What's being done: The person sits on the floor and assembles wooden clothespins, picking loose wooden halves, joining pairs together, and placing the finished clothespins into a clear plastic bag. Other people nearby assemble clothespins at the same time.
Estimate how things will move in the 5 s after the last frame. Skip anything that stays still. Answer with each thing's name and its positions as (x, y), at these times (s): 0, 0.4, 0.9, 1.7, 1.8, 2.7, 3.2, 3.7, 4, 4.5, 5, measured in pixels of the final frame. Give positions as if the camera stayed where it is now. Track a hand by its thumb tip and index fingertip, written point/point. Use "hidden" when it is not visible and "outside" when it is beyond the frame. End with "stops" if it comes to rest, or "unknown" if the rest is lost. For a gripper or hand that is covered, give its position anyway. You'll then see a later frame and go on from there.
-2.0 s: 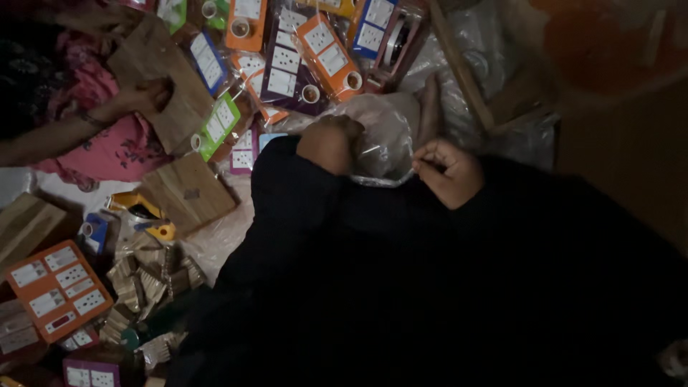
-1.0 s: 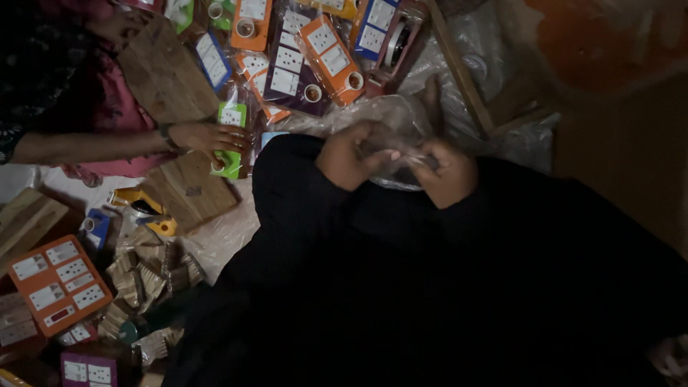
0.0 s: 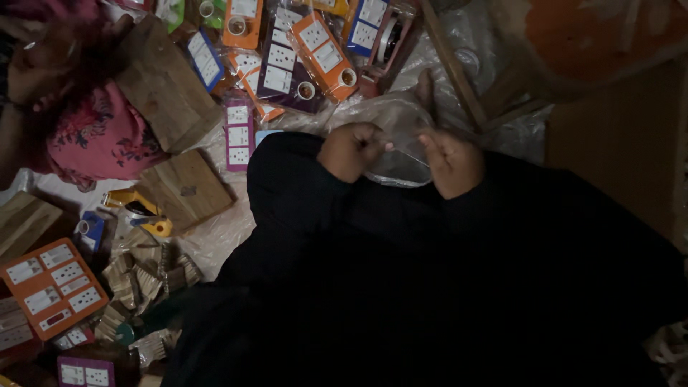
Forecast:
small clear plastic pouch: (402, 159) (411, 143) (439, 112) (310, 122) (311, 131) (419, 115) (492, 143) (497, 135) (618, 74) (628, 33) (635, 21)
left hand: (388, 147)/(385, 144) (370, 141)/(371, 139) (364, 145)/(367, 139) (277, 127)/(289, 110) (281, 132)/(293, 114) (383, 96)/(387, 91) (466, 104)/(464, 108) (471, 107)/(469, 94) (566, 94)/(586, 55) (561, 35)/(568, 15) (578, 27)/outside
right hand: (423, 139)/(419, 134) (445, 122)/(435, 113) (476, 113)/(466, 106) (342, 127)/(341, 108) (335, 145)/(336, 121) (469, 123)/(482, 67) (533, 95)/(534, 106) (541, 125)/(526, 117) (640, 91)/(635, 90) (627, 32)/(611, 43) (628, 26)/(614, 30)

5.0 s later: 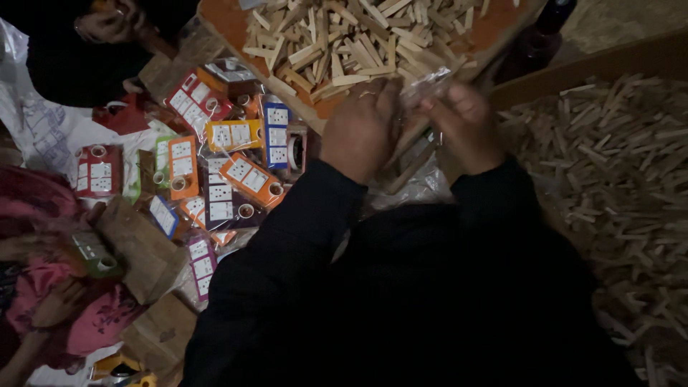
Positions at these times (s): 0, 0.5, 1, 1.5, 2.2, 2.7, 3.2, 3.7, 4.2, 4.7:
small clear plastic pouch: (430, 95) (564, 132) (544, 132) (552, 135) (489, 93) (481, 95) (408, 185) (374, 208) (378, 221) (383, 235)
long row of wooden sticks: (414, 75) (493, 48) (443, 24) (462, 31) (478, 45) (474, 30) (450, 57) stops
left hand: (397, 110)/(397, 77) (461, 79)/(451, 51) (426, 44)/(417, 33) (436, 50)/(431, 38) (463, 87)/(449, 65) (460, 85)/(455, 50) (427, 225)/(393, 183) (348, 204)/(354, 214) (355, 201)/(352, 202) (355, 208)/(353, 202)
right hand: (427, 98)/(422, 103) (610, 77)/(601, 64) (564, 72)/(553, 83) (589, 72)/(573, 78) (510, 74)/(503, 71) (493, 69)/(492, 52) (417, 143)/(420, 121) (390, 165)/(381, 164) (383, 178)/(378, 178) (378, 194)/(387, 195)

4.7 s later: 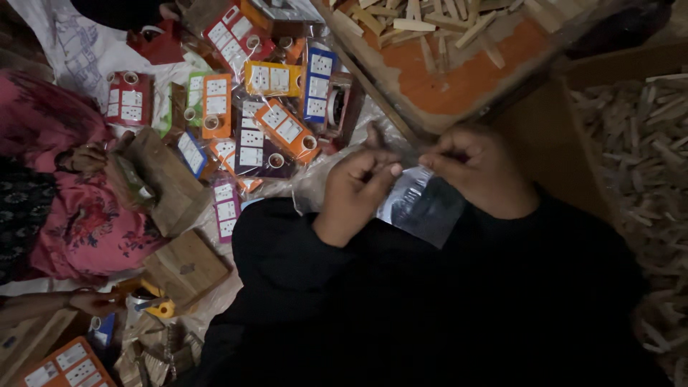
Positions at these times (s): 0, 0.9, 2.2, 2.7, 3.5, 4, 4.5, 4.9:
small clear plastic pouch: (421, 204) (423, 207) (428, 206) (427, 200) (427, 202) (428, 203) (441, 191) (447, 215)
left hand: (398, 171)/(396, 166) (401, 168)/(395, 166) (415, 191)/(409, 182) (410, 184)/(410, 176) (415, 186)/(404, 184) (417, 190)/(404, 178) (425, 235)/(413, 223) (437, 257)/(439, 250)
right hand: (424, 161)/(431, 164) (420, 170)/(413, 166) (416, 196)/(420, 179) (423, 170)/(418, 171) (424, 170)/(422, 171) (419, 173)/(418, 176) (449, 147)/(440, 148) (422, 179)/(415, 177)

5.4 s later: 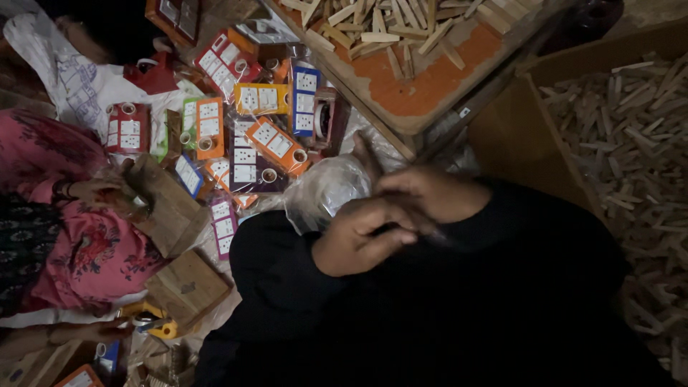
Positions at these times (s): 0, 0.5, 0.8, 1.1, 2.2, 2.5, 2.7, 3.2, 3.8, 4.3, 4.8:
small clear plastic pouch: (425, 224) (384, 170) (396, 170) (397, 175) (423, 108) (428, 101) (432, 102) (435, 96) (443, 90) (478, 68) (488, 75)
left hand: (414, 238)/(411, 230) (354, 176)/(349, 173) (374, 188)/(372, 177) (392, 196)/(402, 177) (431, 180)/(430, 112) (428, 180)/(436, 121) (428, 187)/(432, 122) (390, 134)/(385, 109) (365, 67)/(358, 58) (364, 93)/(360, 77) (366, 55)/(379, 37)
right hand: (390, 210)/(380, 207) (441, 179)/(428, 124) (424, 162)/(415, 158) (421, 167)/(416, 163) (432, 149)/(430, 97) (431, 147)/(426, 97) (444, 134)/(435, 98) (460, 119)/(440, 83) (461, 124)/(442, 92) (498, 111)/(494, 75) (502, 98)/(488, 78)

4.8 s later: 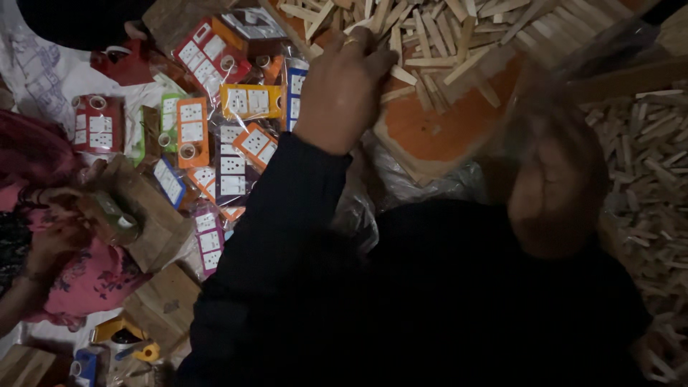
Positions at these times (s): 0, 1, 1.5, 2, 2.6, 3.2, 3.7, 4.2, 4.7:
small clear plastic pouch: (521, 113) (515, 107) (515, 98) (531, 109) (521, 108) (519, 116) (517, 112) (518, 106) (522, 102)
small stack of wooden sticks: hidden (398, 89) (406, 107) (407, 110) (407, 110) (407, 110) (407, 110) (408, 105) hidden
left hand: (376, 70)/(391, 50) (394, 108)/(380, 92) (399, 124)/(387, 113) (403, 79)/(407, 71) (377, 99)/(384, 80) (376, 77)/(382, 67) (388, 92)/(391, 86) (408, 111)/(403, 73) (458, 89)/(458, 78)
right hand: (537, 142)/(520, 114) (543, 152)/(525, 103) (545, 157)/(534, 103) (548, 147)/(525, 116) (550, 153)/(532, 103) (540, 145)/(531, 99) (541, 155)/(525, 103) (538, 151)/(528, 94) (546, 152)/(537, 97)

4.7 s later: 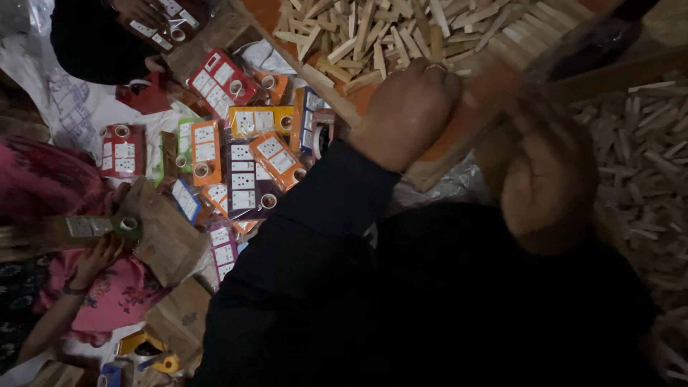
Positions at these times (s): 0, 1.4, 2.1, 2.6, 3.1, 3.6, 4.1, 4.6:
small clear plastic pouch: (500, 102) (487, 118) (479, 115) (498, 110) (497, 110) (486, 118) (475, 119) (437, 118)
small stack of wooden sticks: hidden (398, 114) (398, 112) (395, 115) (395, 115) (394, 107) (393, 110) (369, 151)
left hand: (447, 96)/(446, 85) (399, 135)/(394, 127) (390, 130)/(382, 108) (353, 87)/(345, 80) (369, 98)/(366, 92) (393, 128)/(381, 95) (384, 131)/(381, 97) (356, 181)/(343, 140)
right hand: (527, 147)/(515, 97) (532, 150)/(509, 102) (531, 148)/(513, 105) (535, 147)/(516, 102) (528, 148)/(509, 105) (526, 144)/(507, 102) (526, 148)/(502, 104) (451, 150)/(436, 113)

